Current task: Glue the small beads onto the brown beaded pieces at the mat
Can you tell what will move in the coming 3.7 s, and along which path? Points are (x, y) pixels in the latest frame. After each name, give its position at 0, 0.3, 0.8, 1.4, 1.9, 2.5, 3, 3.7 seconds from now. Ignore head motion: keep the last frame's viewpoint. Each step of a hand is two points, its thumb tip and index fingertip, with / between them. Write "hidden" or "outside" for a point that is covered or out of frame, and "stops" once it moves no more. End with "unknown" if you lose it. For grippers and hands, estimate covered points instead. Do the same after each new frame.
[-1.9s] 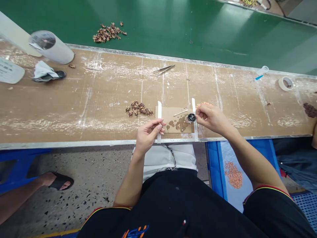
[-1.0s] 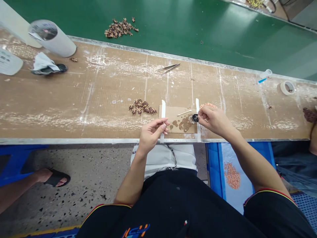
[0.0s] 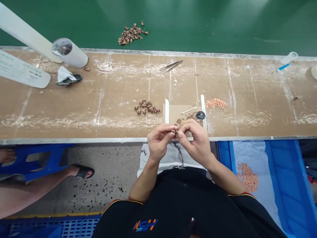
brown beaded piece: (176, 132) (174, 135) (174, 138) (173, 138) (170, 139) (175, 136) (175, 142) (177, 140)
left hand: (175, 133)/(173, 129) (175, 136)/(174, 133) (176, 138)/(175, 136) (174, 139)/(173, 136) (170, 137)/(172, 134) (172, 139)/(175, 135) (175, 142)/(175, 139) (177, 142)/(176, 141)
right hand: (178, 131)/(181, 137) (176, 134)/(178, 140) (174, 136)/(177, 142) (174, 138)/(175, 144) (176, 142)/(170, 144) (174, 138)/(179, 142) (176, 141)/(180, 147) (177, 141)/(181, 148)

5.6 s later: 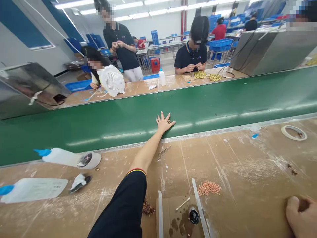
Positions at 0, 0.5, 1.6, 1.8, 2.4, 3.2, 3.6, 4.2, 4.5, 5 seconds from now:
large bunch of brown beaded pieces: hidden hidden (132, 218) (134, 225) hidden hidden hidden hidden hidden hidden
small bunch of brown beaded pieces: hidden hidden (166, 133) (166, 133) (171, 131) hidden hidden (177, 125) (149, 156) hidden
left hand: (174, 122)/(169, 115) (173, 120)/(172, 120) (146, 170)/(144, 178) (150, 187)/(150, 190) (172, 132)/(168, 127) (179, 122)/(178, 123) (179, 126)/(178, 127) (180, 123)/(179, 127) (155, 151)/(151, 157) (145, 186)/(144, 187)

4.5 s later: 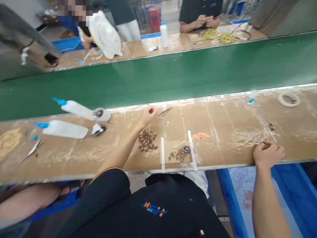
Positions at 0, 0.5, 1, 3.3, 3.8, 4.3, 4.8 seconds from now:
brown beaded piece: hidden hidden hidden hidden hidden (138, 149) (151, 170)
left hand: (157, 110)/(153, 114) (149, 135)/(148, 137) (162, 136)/(158, 126) (162, 145)/(160, 135) (140, 144)/(144, 141) (137, 149)/(139, 151) (152, 170)/(154, 167)

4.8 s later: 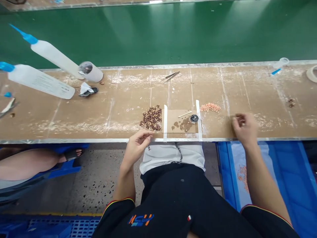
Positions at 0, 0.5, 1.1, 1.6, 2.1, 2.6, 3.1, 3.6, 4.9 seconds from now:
brown beaded piece: (150, 136) (176, 131) (177, 128) (177, 129) (177, 128) stops
small orange bead: hidden hidden hidden (220, 115) (207, 121) (200, 116) (199, 116) (199, 115) (191, 122)
left hand: (151, 135)/(154, 133) (177, 133)/(179, 127) (178, 131)/(180, 125) (177, 131)/(179, 125) (177, 131)/(179, 125) (176, 131)/(179, 125) (176, 132)/(179, 125) (176, 132)/(180, 125) (174, 129)/(177, 125)
right hand: (234, 119)/(236, 117) (218, 113)/(220, 115) (219, 116)/(222, 119) (219, 116)/(224, 118) (205, 121)/(212, 126) (200, 116)/(204, 118) (199, 116)/(203, 118) (199, 116)/(202, 119) (191, 122)/(193, 128)

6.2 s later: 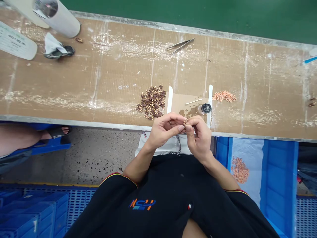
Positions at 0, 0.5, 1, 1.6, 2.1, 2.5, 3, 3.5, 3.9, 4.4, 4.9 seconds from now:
brown beaded piece: (185, 124) (185, 124) (186, 124) (185, 123) (187, 125) (182, 128) (219, 118) (302, 109) (305, 107) stops
brown beaded piece: hidden hidden hidden hidden hidden hidden hidden (136, 108) (130, 108) (125, 106) (151, 119)
left hand: (187, 128)/(186, 123) (185, 129)/(188, 123) (185, 127)/(188, 122) (183, 125)/(184, 121) (185, 128)/(184, 126) (183, 130)/(175, 130) (137, 114)/(137, 112) (140, 108)/(135, 108) (129, 109)/(129, 105) (127, 107)/(125, 102) (153, 121)/(154, 114)
right hand: (186, 124)/(186, 130) (184, 124)/(185, 130) (188, 128)/(182, 128) (185, 126)/(183, 129) (184, 126)/(188, 131) (182, 129)/(184, 134) (215, 123)/(213, 127) (292, 114)/(292, 114) (284, 116)/(293, 113) (225, 110)/(223, 111) (218, 103)/(216, 106)

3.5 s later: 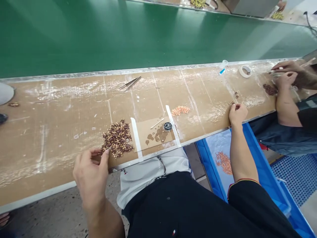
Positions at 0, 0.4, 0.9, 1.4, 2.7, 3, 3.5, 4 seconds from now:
brown beaded piece: (103, 151) (94, 155) (88, 155) (121, 157) (147, 145) stops
left hand: (107, 150)/(101, 152) (92, 157)/(93, 153) (91, 155)/(88, 150) (122, 159)/(122, 151) (146, 146)/(151, 137) stops
right hand: (233, 106)/(233, 106) (229, 109)/(233, 105) (187, 121)/(187, 122) (181, 116)/(181, 119) (182, 120)/(186, 122) (182, 120)/(186, 122) (182, 122)/(186, 123) (183, 122)/(185, 125)

